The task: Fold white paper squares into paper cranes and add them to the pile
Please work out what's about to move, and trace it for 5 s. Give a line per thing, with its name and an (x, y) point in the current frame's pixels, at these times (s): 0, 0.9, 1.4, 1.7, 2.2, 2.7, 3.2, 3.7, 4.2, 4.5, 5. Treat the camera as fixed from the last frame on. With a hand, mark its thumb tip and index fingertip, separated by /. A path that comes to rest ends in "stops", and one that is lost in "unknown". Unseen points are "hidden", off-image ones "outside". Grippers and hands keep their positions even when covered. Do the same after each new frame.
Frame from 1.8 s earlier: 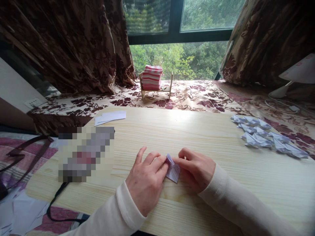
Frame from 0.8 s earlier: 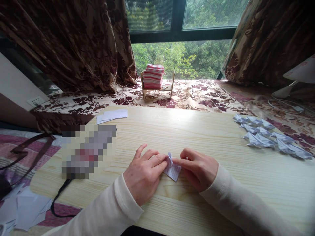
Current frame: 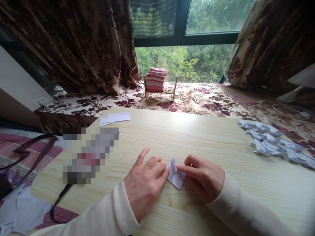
partly folded white paper: (175, 174) (176, 172) (177, 171) (176, 169) (178, 171) (177, 170) (176, 169) (177, 168) (173, 164) stops
left hand: (163, 178)/(171, 171) (177, 187)/(184, 170) (179, 188)/(184, 170) (178, 188)/(184, 170) (177, 188)/(185, 172) (179, 201)/(183, 178) (183, 197)/(182, 171) (184, 194)/(181, 169) (182, 193)/(181, 169) (181, 193)/(181, 170) (184, 194)/(181, 171)
right hand: (190, 175)/(174, 169) (192, 176)/(177, 168) (190, 177)/(177, 167) (188, 173)/(179, 166) (194, 181)/(185, 172) (197, 184)/(186, 178) (193, 166)/(176, 161) (184, 168)/(173, 166) (176, 160)/(173, 163) (175, 158)/(171, 158) (175, 158)/(172, 161)

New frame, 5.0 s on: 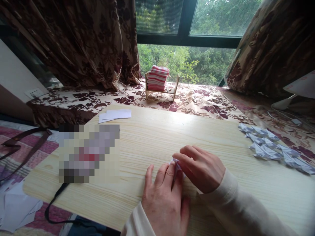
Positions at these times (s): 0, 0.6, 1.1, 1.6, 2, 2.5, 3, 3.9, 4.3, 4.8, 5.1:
partly folded white paper: (177, 166) (178, 167) (179, 167) (177, 176) (176, 176) (176, 175) (176, 174) (177, 177) (177, 176) (176, 177) (179, 179)
left hand: (187, 195)/(184, 171) (187, 192)/(182, 173) (178, 179)/(179, 173) (173, 183)/(177, 178) (188, 203)/(177, 178) (189, 206)/(178, 178) (181, 204)/(181, 177) (181, 202)/(183, 177) (183, 204)/(183, 177) (179, 207)/(183, 183) (183, 203)/(184, 177)
right hand: (179, 159)/(175, 162) (179, 156)/(175, 157) (184, 159)/(182, 166) (178, 169)/(184, 175) (174, 166)/(180, 175) (176, 163)/(181, 172) (177, 165)/(184, 175) (194, 190)/(180, 177) (186, 180)/(179, 173) (185, 176)/(175, 168) (190, 170)/(178, 165)

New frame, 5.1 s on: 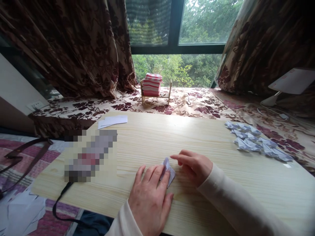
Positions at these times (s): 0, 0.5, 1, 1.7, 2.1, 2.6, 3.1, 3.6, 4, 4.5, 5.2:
partly folded white paper: (169, 172) (166, 169) (166, 168) (165, 169) (164, 169) (163, 168) (162, 169) (162, 170) (163, 170) (163, 169) (166, 173)
left hand: (172, 191)/(173, 170) (169, 189)/(171, 171) (168, 189)/(171, 171) (169, 189)/(171, 170) (166, 190)/(171, 170) (168, 188)/(171, 170) (169, 189)/(170, 171) (169, 189)/(170, 171) (169, 189)/(170, 172) (165, 188)/(167, 169) (161, 163)/(157, 168)
right hand: (179, 164)/(168, 161) (165, 163)/(162, 160) (167, 161)/(167, 162) (169, 161)/(169, 165) (165, 160)/(164, 165) (167, 163)/(163, 167) (167, 164)/(164, 169) (172, 168)/(163, 170) (173, 169)/(164, 168) (173, 169)/(164, 167) (172, 169)/(166, 171)

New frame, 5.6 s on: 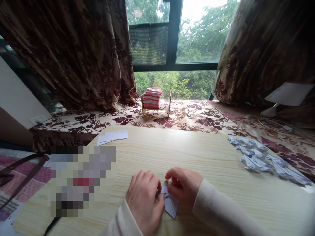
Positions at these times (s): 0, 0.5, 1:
partly folded white paper: (170, 201) (171, 203) (183, 174)
left hand: (160, 192)/(161, 194) (158, 198)/(160, 194) (180, 169)/(182, 169)
right hand: (172, 187)/(167, 183) (175, 188)/(170, 189) (188, 168)/(184, 168)

